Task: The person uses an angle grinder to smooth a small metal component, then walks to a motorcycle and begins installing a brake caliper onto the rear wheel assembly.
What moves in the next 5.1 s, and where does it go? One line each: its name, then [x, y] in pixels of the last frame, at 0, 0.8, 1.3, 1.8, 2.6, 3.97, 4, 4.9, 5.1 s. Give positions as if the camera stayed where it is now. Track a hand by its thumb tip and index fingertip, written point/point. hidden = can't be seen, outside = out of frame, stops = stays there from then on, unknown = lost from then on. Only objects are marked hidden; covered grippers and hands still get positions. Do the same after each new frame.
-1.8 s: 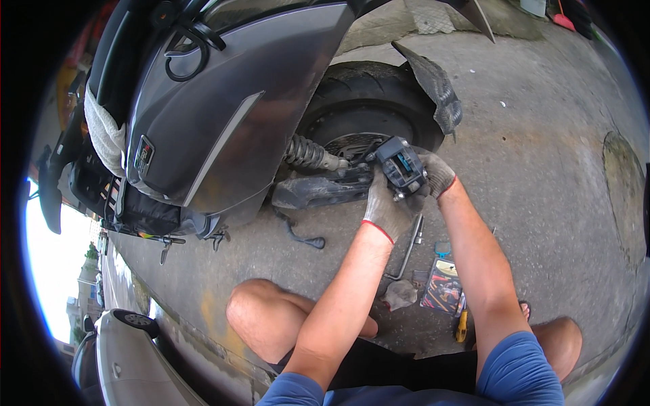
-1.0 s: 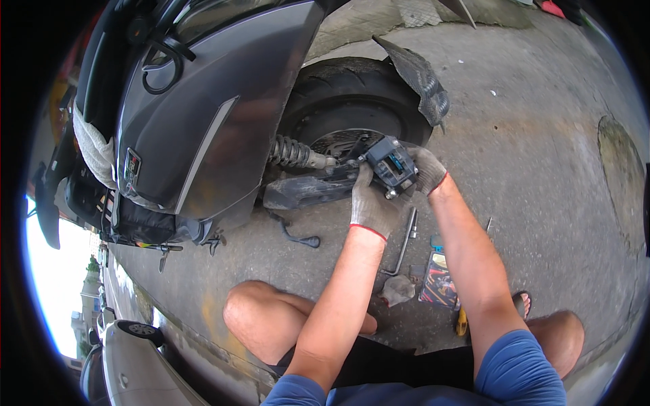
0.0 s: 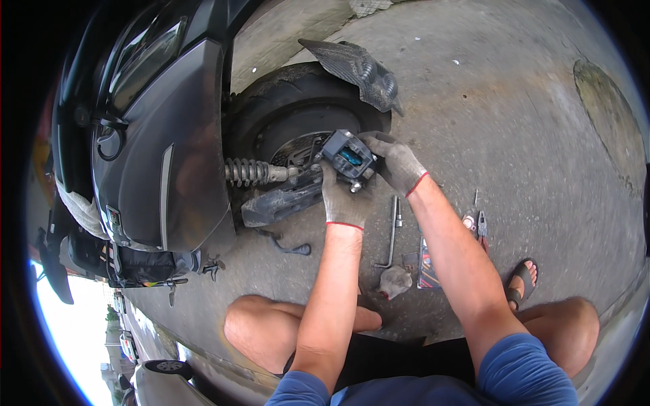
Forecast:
right hand: [367, 138]/[356, 136] [359, 158]/[369, 139] [360, 155]/[367, 147] [357, 158]/[357, 145] [359, 152]/[368, 131] [360, 154]/[363, 133] stops

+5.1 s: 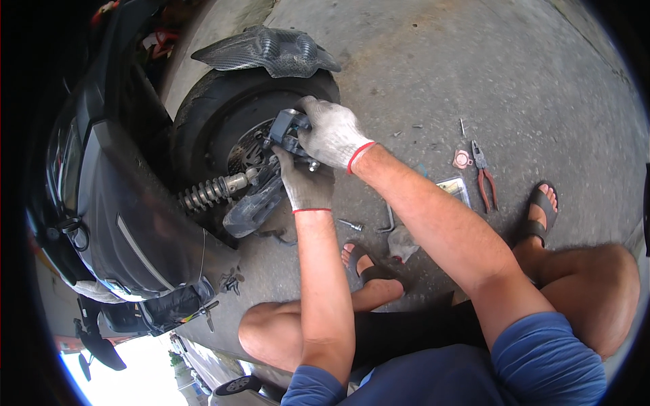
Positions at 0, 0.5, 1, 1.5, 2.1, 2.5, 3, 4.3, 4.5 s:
black brake caliper: [290, 134] [290, 133] [289, 133] [288, 135] [291, 133] [302, 139] stops
blue brake pad: hidden hidden hidden [295, 130] [293, 128] [300, 134] [300, 133] [343, 118] [348, 117]
right hand: [304, 129]/[305, 108] [305, 130]/[306, 110] [306, 130]/[306, 112] [306, 134]/[302, 108] [307, 130]/[301, 106] [325, 112]/[322, 99] [318, 122]/[316, 104] [307, 120]/[299, 119] [353, 108]/[352, 108]

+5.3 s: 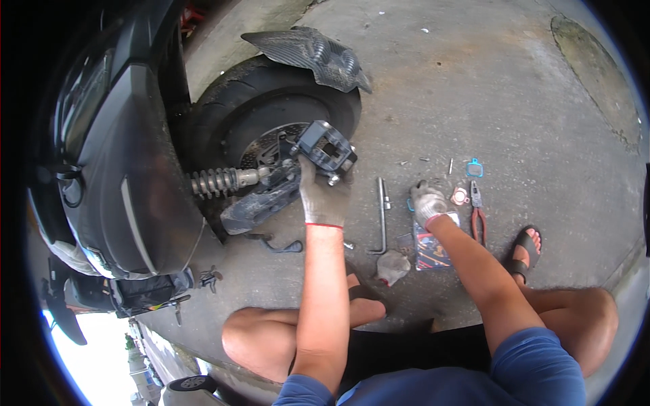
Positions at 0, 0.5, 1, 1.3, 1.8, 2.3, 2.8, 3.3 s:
black brake caliper: [327, 149] [321, 150] [312, 155] [310, 158] [310, 156] [312, 154] [315, 155] [322, 155]
blue brake pad: [411, 204] [406, 182] [327, 138] [320, 145] [309, 157] [312, 157] [315, 158] [323, 156]
left hand: [297, 155]/[322, 141] [298, 160]/[314, 145] [293, 163]/[316, 147] [290, 167]/[315, 149] [290, 163]/[314, 147] [290, 162]/[314, 147] [292, 163]/[314, 149] [299, 162]/[317, 150]
right hand: [421, 201]/[419, 193] [407, 188]/[407, 182] [333, 135]/[327, 133] [318, 145]/[307, 139] [317, 147]/[306, 142] [318, 148]/[306, 143] [322, 152]/[306, 139] [328, 152]/[312, 142]

